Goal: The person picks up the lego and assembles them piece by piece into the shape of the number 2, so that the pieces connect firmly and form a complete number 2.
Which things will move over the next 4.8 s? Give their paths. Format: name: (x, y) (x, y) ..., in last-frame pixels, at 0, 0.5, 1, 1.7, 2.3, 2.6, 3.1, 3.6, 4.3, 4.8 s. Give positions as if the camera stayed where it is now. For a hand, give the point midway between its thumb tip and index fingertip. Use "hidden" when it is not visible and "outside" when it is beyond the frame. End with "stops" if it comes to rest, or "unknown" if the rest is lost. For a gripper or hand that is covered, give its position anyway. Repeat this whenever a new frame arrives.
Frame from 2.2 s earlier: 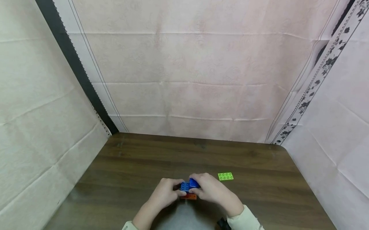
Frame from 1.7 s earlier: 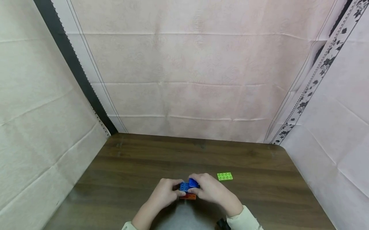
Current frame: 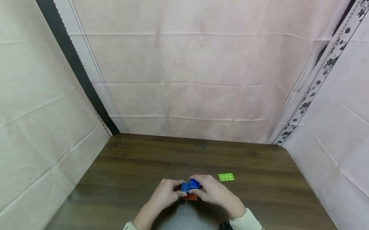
right hand: (187, 186) (187, 185) (188, 186) (193, 185) (196, 185) (197, 184) (204, 180) (211, 175) (220, 174) (224, 176)

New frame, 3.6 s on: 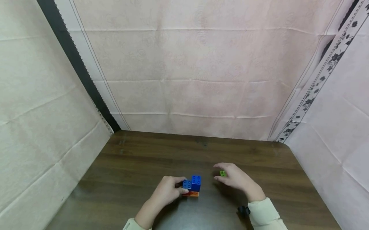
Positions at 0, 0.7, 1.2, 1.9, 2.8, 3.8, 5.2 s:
lime green lego brick: (223, 174) (226, 173) (227, 173) (225, 173) (218, 172) (204, 170) (192, 178)
right hand: (213, 173) (221, 172) (226, 174) (224, 174) (216, 174) (203, 172) (192, 180)

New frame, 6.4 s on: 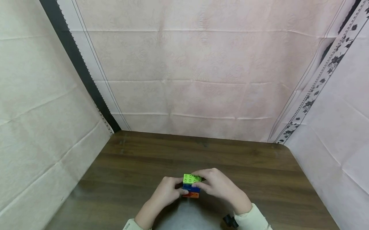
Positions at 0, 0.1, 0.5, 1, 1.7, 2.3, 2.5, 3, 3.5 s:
right hand: (190, 181) (190, 181) (190, 181) (190, 181) (190, 181) (191, 181) (193, 181) (197, 184) (198, 177)

